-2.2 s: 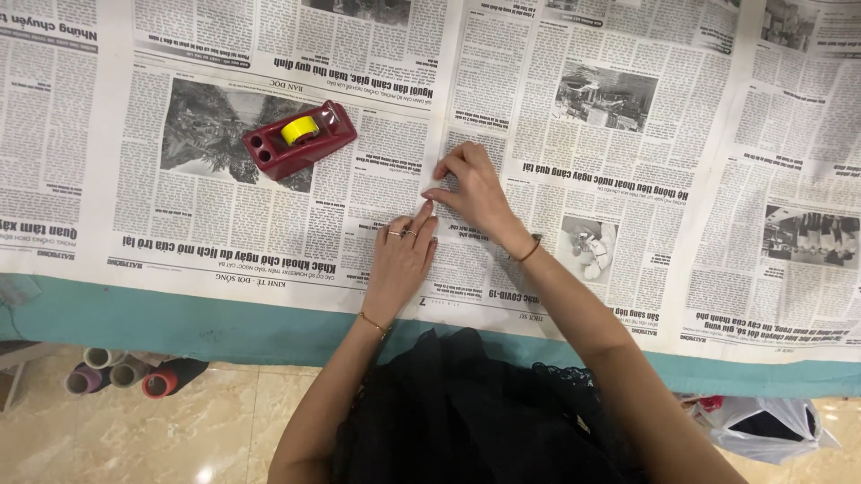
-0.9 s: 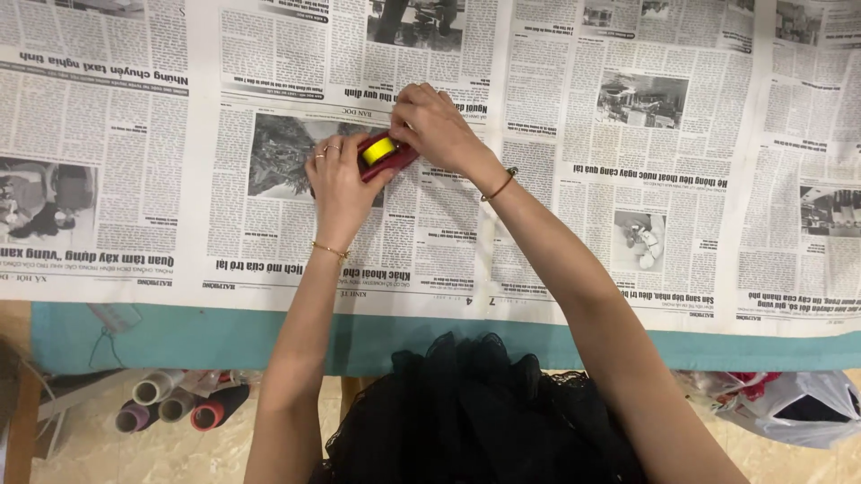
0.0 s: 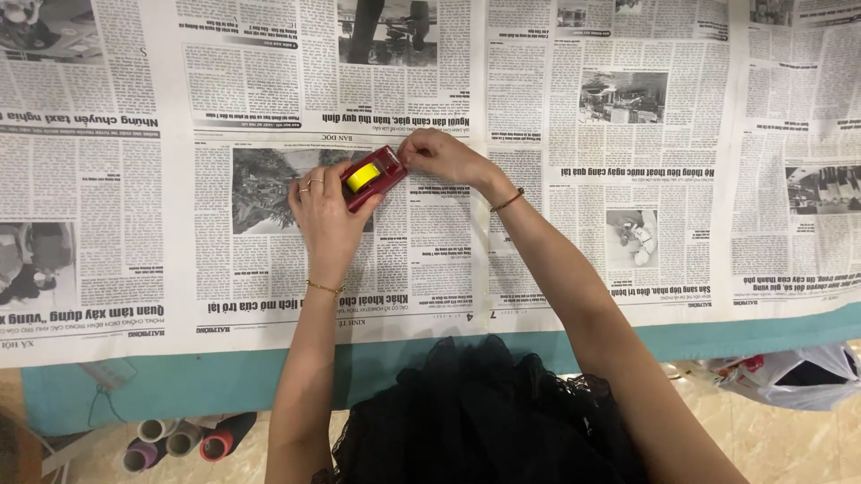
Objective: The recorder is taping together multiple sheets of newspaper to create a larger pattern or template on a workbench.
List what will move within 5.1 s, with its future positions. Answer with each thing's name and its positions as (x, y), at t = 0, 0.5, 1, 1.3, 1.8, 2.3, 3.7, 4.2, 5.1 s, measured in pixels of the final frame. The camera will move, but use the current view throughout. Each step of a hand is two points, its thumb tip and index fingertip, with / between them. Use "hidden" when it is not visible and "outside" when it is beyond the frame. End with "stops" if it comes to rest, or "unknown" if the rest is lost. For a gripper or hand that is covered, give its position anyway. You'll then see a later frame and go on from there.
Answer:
red tape dispenser with yellow roll: (363, 181) (367, 182) (373, 189) (366, 203) (366, 203) (366, 203) (366, 203) (346, 212) (352, 207)
strip of clear tape: (400, 156) (404, 158) (429, 166) (460, 233) (491, 240) (486, 218) (484, 227) hidden hidden
left hand: (381, 198)/(347, 166) (382, 199)/(349, 166) (386, 202)/(335, 157) (450, 246)/(432, 221) (483, 248)/(478, 241) (491, 247)/(483, 214) (452, 230)/(437, 203) (373, 208)/(320, 169) (370, 209)/(374, 172)
right hand: (403, 160)/(411, 164) (408, 155)/(417, 163) (429, 166)/(429, 170) (463, 238)/(464, 230) (498, 235)/(499, 220) (478, 193)/(483, 184) (416, 154)/(408, 137) (358, 181)/(365, 172) (399, 183)/(411, 183)

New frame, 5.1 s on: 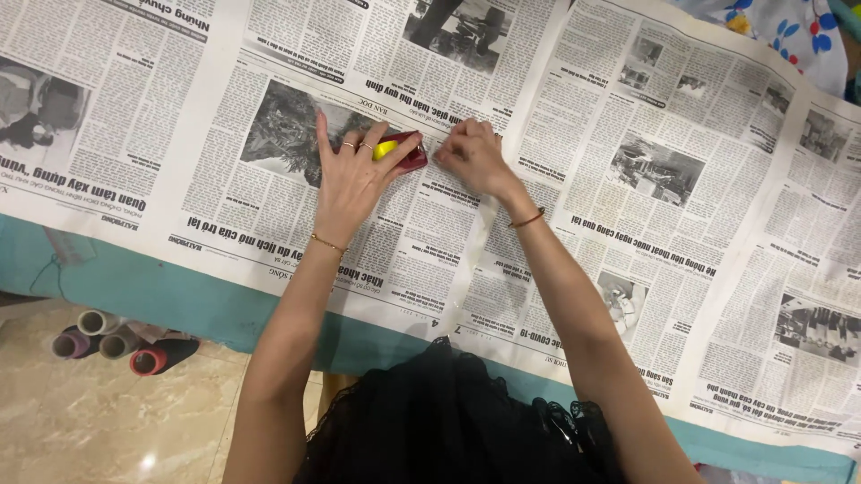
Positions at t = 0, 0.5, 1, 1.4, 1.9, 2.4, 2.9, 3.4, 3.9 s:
strip of clear tape: hidden hidden (446, 140) (442, 136) (425, 187) (492, 196) (502, 228) (508, 193) (522, 159)
left hand: (401, 170)/(419, 135) (404, 171)/(416, 136) (402, 168)/(415, 135) (399, 168)/(416, 140) (400, 168)/(410, 141) (432, 187)/(419, 138) (501, 235)/(496, 229) (492, 200)/(494, 174) (494, 165)/(511, 152)
right hand: (435, 159)/(444, 164) (437, 170)/(441, 172) (465, 131)/(469, 136) (457, 129)/(466, 139) (432, 185)/(438, 186) (495, 190)/(497, 191) (523, 232)/(538, 197) (550, 190)/(554, 189) (535, 164)/(526, 179)

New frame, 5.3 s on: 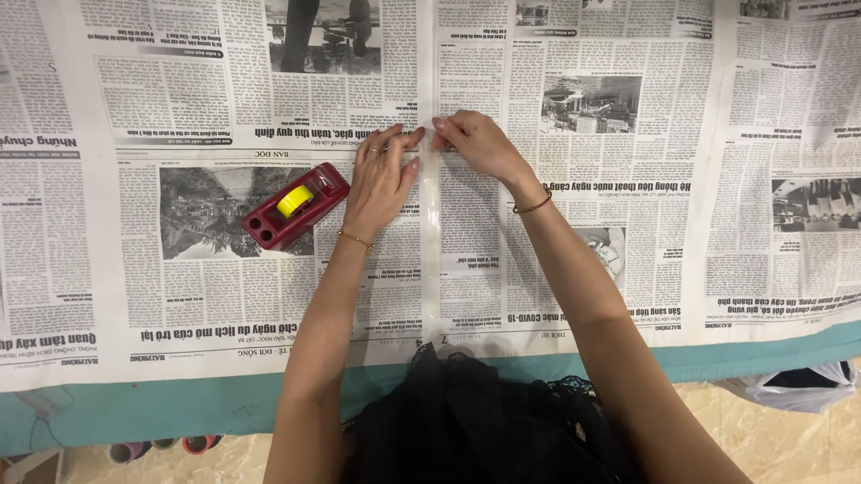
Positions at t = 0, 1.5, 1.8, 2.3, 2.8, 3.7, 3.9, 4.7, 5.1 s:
red tape dispenser with yellow roll: (296, 206) (296, 206) (296, 206) (296, 206) (296, 206) (297, 193) (299, 193) stops
strip of clear tape: hidden hidden hidden hidden hidden hidden (328, 155) (348, 165) (348, 166)
left hand: (415, 160)/(414, 138) (433, 174)/(422, 164) (432, 176)/(422, 165) (435, 177)/(414, 131) (408, 165)/(398, 142) (321, 203)/(281, 181) stops
right hand: (434, 122)/(439, 149) (430, 142)/(443, 114) (427, 125)/(444, 92) (431, 142)/(443, 104) (431, 157)/(427, 128) (309, 165)/(323, 165) (324, 145)/(337, 150) (354, 169)/(364, 170) (356, 166)/(361, 166)

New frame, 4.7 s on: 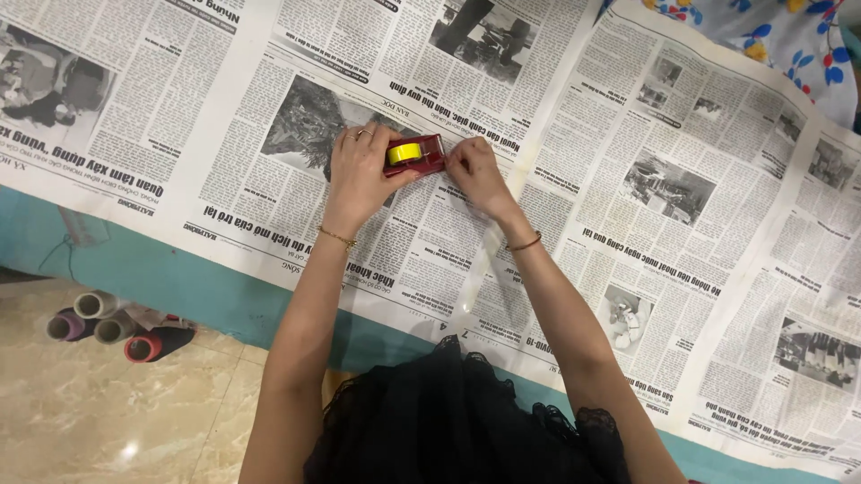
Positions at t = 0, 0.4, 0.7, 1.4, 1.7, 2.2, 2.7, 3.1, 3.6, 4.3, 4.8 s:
strip of clear tape: (445, 157) (447, 158) (450, 157) (535, 164) (540, 148) (548, 136) (551, 134) (552, 133) (548, 126) (548, 126) hidden
left hand: (417, 176)/(395, 142) (418, 177)/(397, 142) (419, 174)/(399, 139) (439, 178)/(413, 119) (525, 222)/(528, 186) (541, 205)/(542, 165) (550, 209)/(549, 158) (553, 209)/(551, 159) (552, 209)/(551, 159) (539, 203)/(549, 181) (485, 275)/(492, 260)
right hand: (448, 163)/(455, 168) (453, 161)/(456, 163) (453, 163)/(459, 166) (532, 146)/(535, 149) (547, 133)/(556, 131) (554, 120)/(564, 121) (549, 118)/(559, 120) (549, 121)/(554, 114) (547, 138)/(568, 97) (606, 202)/(594, 201) (588, 275)/(575, 269)

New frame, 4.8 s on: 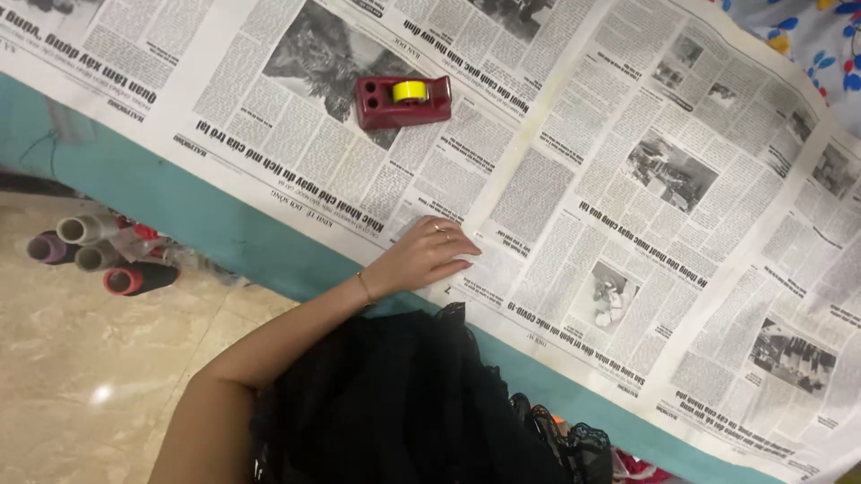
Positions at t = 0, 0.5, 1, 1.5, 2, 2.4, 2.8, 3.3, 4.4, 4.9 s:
red tape dispenser with yellow roll: (404, 101) (404, 101) (404, 101) (404, 101) (404, 101) (404, 101) (396, 97) (537, 202) (613, 195) (624, 174)
large sheet of joined newspapers: (518, 149) (518, 149) (518, 149) (518, 149) (518, 149) (518, 149) (518, 149) (543, 144) (498, 147) (511, 126)
left hand: (466, 269)/(475, 254) (456, 279)/(466, 262) (431, 255)/(441, 241) (375, 145)/(361, 107) (345, 179)/(319, 109) (317, 241)/(318, 179) (283, 228)/(313, 210) (275, 195)/(311, 181) (283, 228)/(295, 199) (389, 144)/(401, 128)
right hand: (561, 276)/(550, 269) (528, 318)/(524, 306) (524, 334)/(522, 316) (493, 320)/(496, 282) (425, 221)/(441, 180) (412, 197)/(432, 142) (377, 107)/(391, 76) (489, 223)/(516, 185) (569, 218)/(599, 189) (584, 189)/(619, 161)

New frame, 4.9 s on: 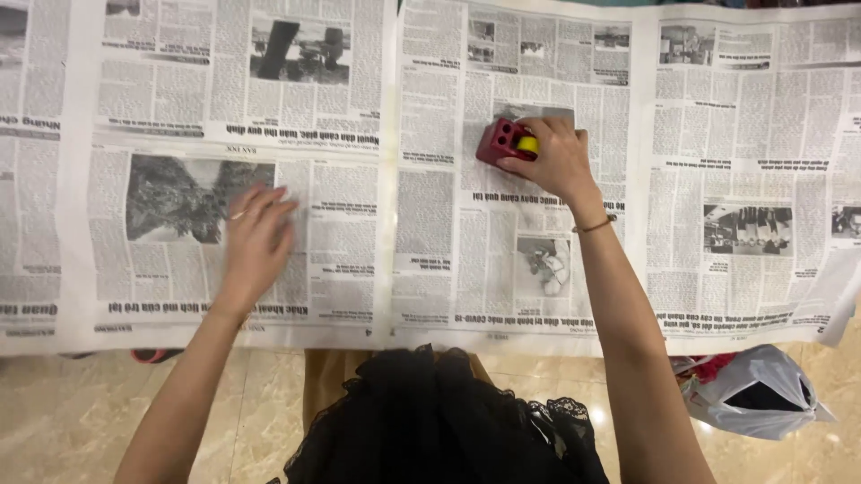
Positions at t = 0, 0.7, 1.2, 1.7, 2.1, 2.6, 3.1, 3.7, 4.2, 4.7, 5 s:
red tape dispenser with yellow roll: (519, 145) (527, 149) (527, 149) (527, 149) (527, 149) (527, 149) (510, 159) (512, 166) (514, 162) (527, 163) (531, 161)
strip of clear tape: hidden hidden hidden hidden hidden hidden hidden (556, 185) (547, 182) (587, 191) (534, 179)
left hand: (292, 226)/(295, 206) (417, 136)/(403, 85) (416, 136)/(397, 84) (415, 131)/(404, 93) (409, 115)/(407, 68) (404, 102)/(396, 57) (500, 191)/(508, 130) (499, 193)/(505, 149) (502, 195)/(504, 147) (529, 191)/(533, 131) (522, 186)/(516, 177)
right hand: (503, 165)/(521, 123) (433, 41)/(405, 10) (404, 56)/(413, 37) (404, 34)/(418, 11) (417, 24)/(428, 9) (525, 137)/(526, 118) (535, 161)/(535, 163) (575, 180)/(569, 182) (544, 194)/(544, 201) (583, 189)/(575, 196) (549, 170)/(547, 170)

